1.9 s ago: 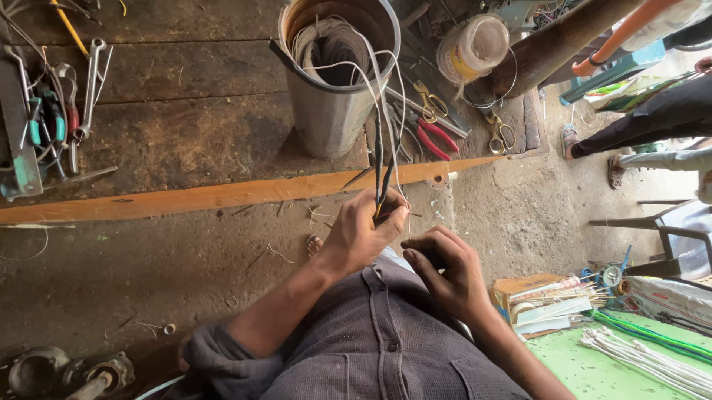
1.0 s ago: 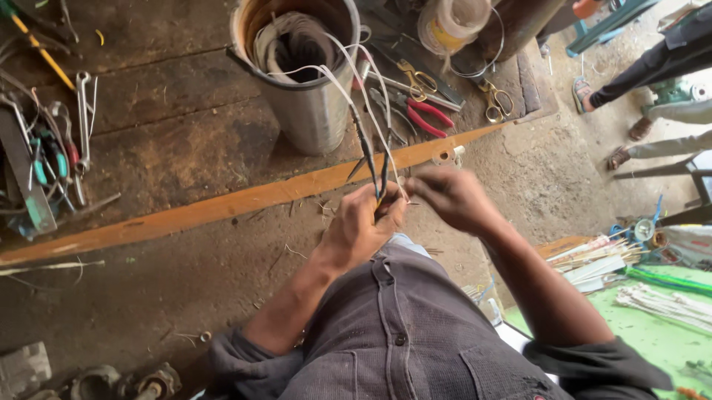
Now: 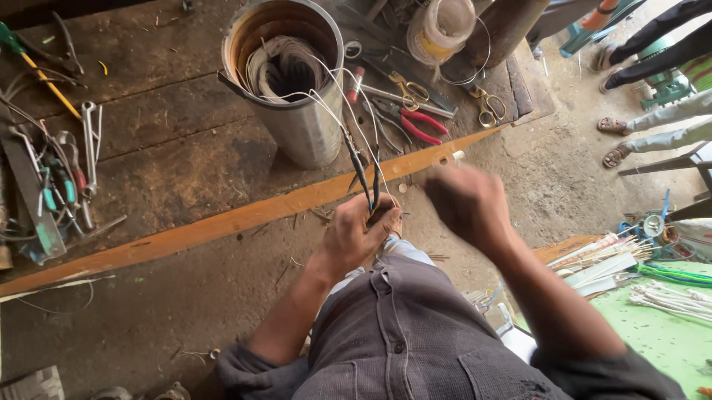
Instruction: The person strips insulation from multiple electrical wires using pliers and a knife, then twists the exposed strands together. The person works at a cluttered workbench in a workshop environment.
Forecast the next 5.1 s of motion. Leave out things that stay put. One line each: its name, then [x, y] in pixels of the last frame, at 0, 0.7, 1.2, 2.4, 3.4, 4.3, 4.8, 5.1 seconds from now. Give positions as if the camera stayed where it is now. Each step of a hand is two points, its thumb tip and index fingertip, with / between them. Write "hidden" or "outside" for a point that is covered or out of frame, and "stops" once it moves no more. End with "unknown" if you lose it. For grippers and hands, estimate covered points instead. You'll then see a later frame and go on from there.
left hand: [398, 216]/[394, 208] [396, 215]/[390, 206] [397, 217]/[392, 206] [389, 213]/[381, 201] [384, 218]/[380, 208] [389, 211]/[383, 210] [389, 211]/[382, 205] [387, 206]/[383, 203]
right hand: [427, 192]/[429, 191] [420, 239]/[429, 244] [412, 200]/[423, 200] [396, 224]/[401, 228] [405, 209]/[402, 212] [395, 238]/[405, 239] [395, 229]/[385, 238] [399, 203]/[393, 211]

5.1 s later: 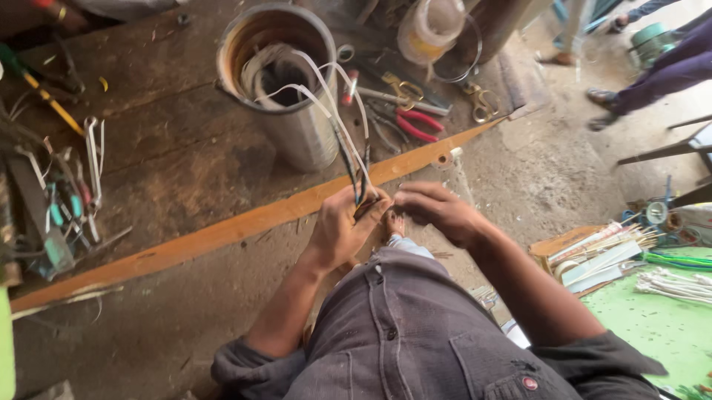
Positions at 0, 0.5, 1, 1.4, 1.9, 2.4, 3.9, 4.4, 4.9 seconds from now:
bunch of motor lead wires with black taped joints: [355, 151] [332, 156] [319, 154] [321, 148] [336, 141] stops
red-handled combination pliers: [406, 118] [406, 118] [406, 118] [406, 118] [406, 118] [401, 111] [427, 83] [458, 108] [413, 157]
teal-handled needle-nose pliers: [63, 200] [63, 200] [63, 200] [63, 200] [63, 200] [63, 200] [83, 213] [293, 244] [367, 213]
left hand: [386, 204]/[382, 202] [359, 199]/[361, 200] [342, 195]/[349, 200] [340, 174]/[339, 180] [331, 214]/[327, 211] [281, 192]/[275, 194] [59, 262]/[74, 230] [308, 257]/[310, 246] [374, 220]/[365, 221]
right hand: [398, 201]/[392, 209] [374, 215]/[376, 199] [373, 200]/[371, 212] [364, 180]/[364, 174] [407, 132]/[410, 114] [398, 130]/[406, 111] [452, 72]/[444, 86] [448, 132]/[445, 133] [424, 173]/[422, 159]

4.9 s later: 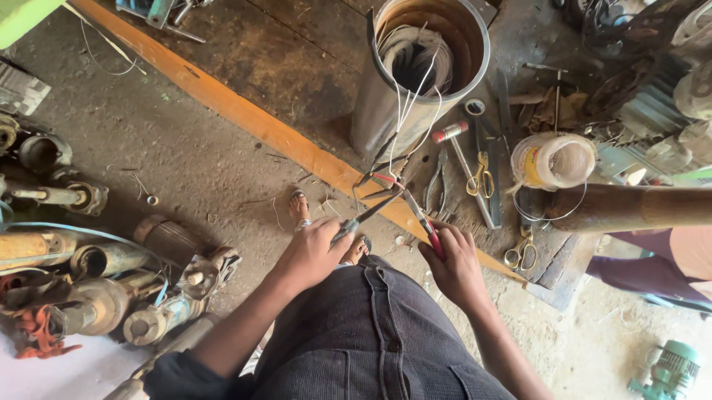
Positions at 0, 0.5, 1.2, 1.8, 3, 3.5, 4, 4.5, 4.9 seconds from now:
bunch of motor lead wires with black taped joints: [394, 150] [392, 147] [390, 149] [391, 154] [399, 165] stops
red-handled combination pliers: [427, 227] [428, 220] [428, 222] [427, 229] [440, 236] [438, 249] [436, 249] [436, 251] [448, 257]
left hand: [350, 235]/[344, 227] [349, 228]/[340, 224] [342, 222]/[331, 224] [347, 231]/[334, 229] [358, 245]/[343, 239] [354, 235]/[341, 231] [354, 239]/[343, 232] stops
right hand: [421, 247]/[432, 237] [425, 233]/[439, 226] [427, 236]/[441, 234] [428, 242]/[441, 238] [442, 248]/[453, 241] [429, 282]/[432, 237] [430, 269]/[435, 229] [430, 255]/[428, 262] [443, 283]/[453, 263]

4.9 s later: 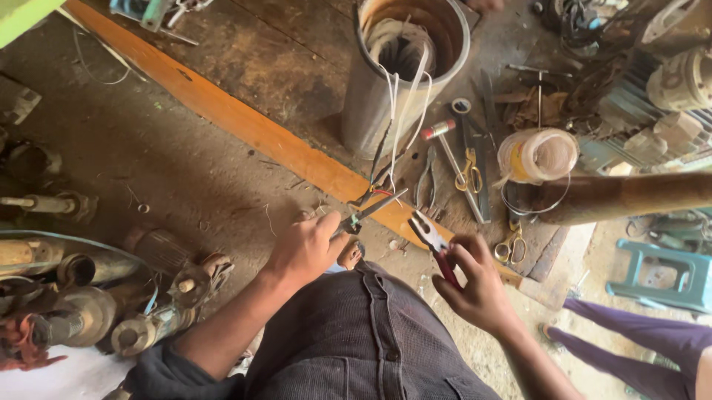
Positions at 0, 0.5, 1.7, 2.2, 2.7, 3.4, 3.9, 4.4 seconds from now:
red-handled combination pliers: [438, 247] [429, 229] [440, 217] [443, 223] [447, 224] [448, 233] [454, 229] [443, 229]
teal-handled needle-nose pliers: [354, 222] [353, 220] [364, 219] [368, 223] stops
left hand: [346, 236]/[330, 233] [351, 235]/[334, 228] [363, 233]/[345, 233] [364, 236]/[347, 238] [367, 237]/[350, 236] [371, 238]/[356, 236] [374, 241]/[359, 239] [371, 236]/[356, 236]
right hand: [434, 275]/[444, 255] [431, 251]/[440, 243] [441, 240]/[449, 232] [444, 241]/[449, 230] [447, 238]/[454, 228] [449, 240]/[448, 239] [455, 248]/[459, 232] [446, 244]/[438, 249]

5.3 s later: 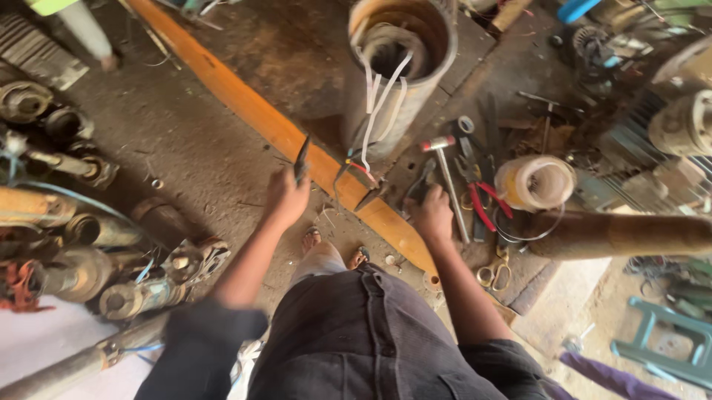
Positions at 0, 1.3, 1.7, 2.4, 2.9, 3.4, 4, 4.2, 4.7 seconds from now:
bunch of motor lead wires with black taped joints: [362, 139] [378, 160] [378, 159] [377, 158] [378, 156] [378, 157] [369, 149] [370, 152] [369, 156]
teal-handled needle-nose pliers: [300, 166] [327, 94] stops
dark metal wire cutters: [422, 183] [407, 223] [408, 225] [409, 221] [407, 222] [407, 222] hidden hidden hidden
left hand: [319, 156]/[309, 147] [398, 199]/[397, 194] [399, 198]/[397, 194] [398, 200]/[398, 194] [397, 203]/[395, 197] [397, 203]/[396, 199] [363, 193]/[353, 191] [361, 192]/[351, 181] [355, 219]/[360, 188]
right hand: [396, 186]/[431, 172] [404, 246]/[395, 225] [407, 246]/[397, 224] [407, 232]/[396, 226] [401, 233]/[394, 226] [395, 218]/[383, 233] [438, 194]/[456, 170] [407, 181]/[402, 162] [406, 199]/[399, 185]

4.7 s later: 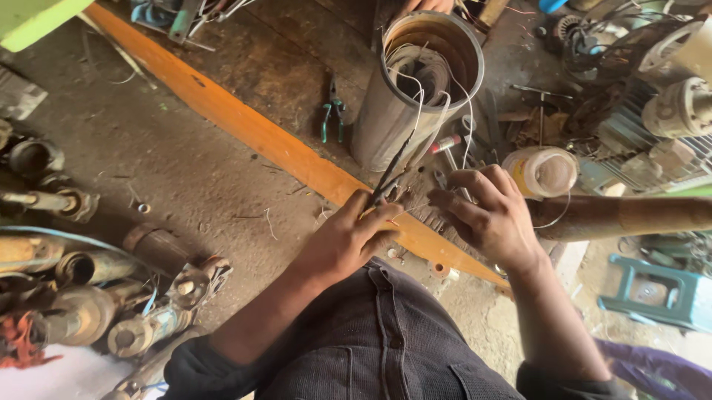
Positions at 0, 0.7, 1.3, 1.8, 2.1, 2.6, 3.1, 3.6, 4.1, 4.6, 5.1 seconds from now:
bunch of motor lead wires with black taped joints: [395, 170] [395, 171] [387, 171] [384, 180] [382, 174] [393, 179] [392, 182] [394, 182] [384, 161] [387, 165] [384, 158]
roll of black electrical tape: [468, 123] [468, 123] [446, 165] [427, 202] [414, 226] [395, 244] [396, 241] [402, 255] [481, 223] [394, 224] [409, 261]
left hand: [395, 235]/[398, 205] [388, 227]/[390, 217] [360, 223]/[376, 207] [354, 233]/[368, 210] [358, 220]/[369, 206] [380, 230]/[380, 219] [382, 237]/[380, 222] [375, 233]/[371, 221] [369, 222]/[373, 212] [375, 226]/[383, 195] [372, 212]/[378, 202]
right hand: [438, 209]/[432, 198] [417, 218]/[411, 212] [449, 192]/[440, 191] [464, 107]/[474, 94] [411, 230]/[419, 203] [394, 253]/[393, 237] [385, 258]/[391, 248] [399, 269]/[396, 264] [494, 252]/[475, 220] [388, 244]/[387, 236] [412, 284]/[400, 277]

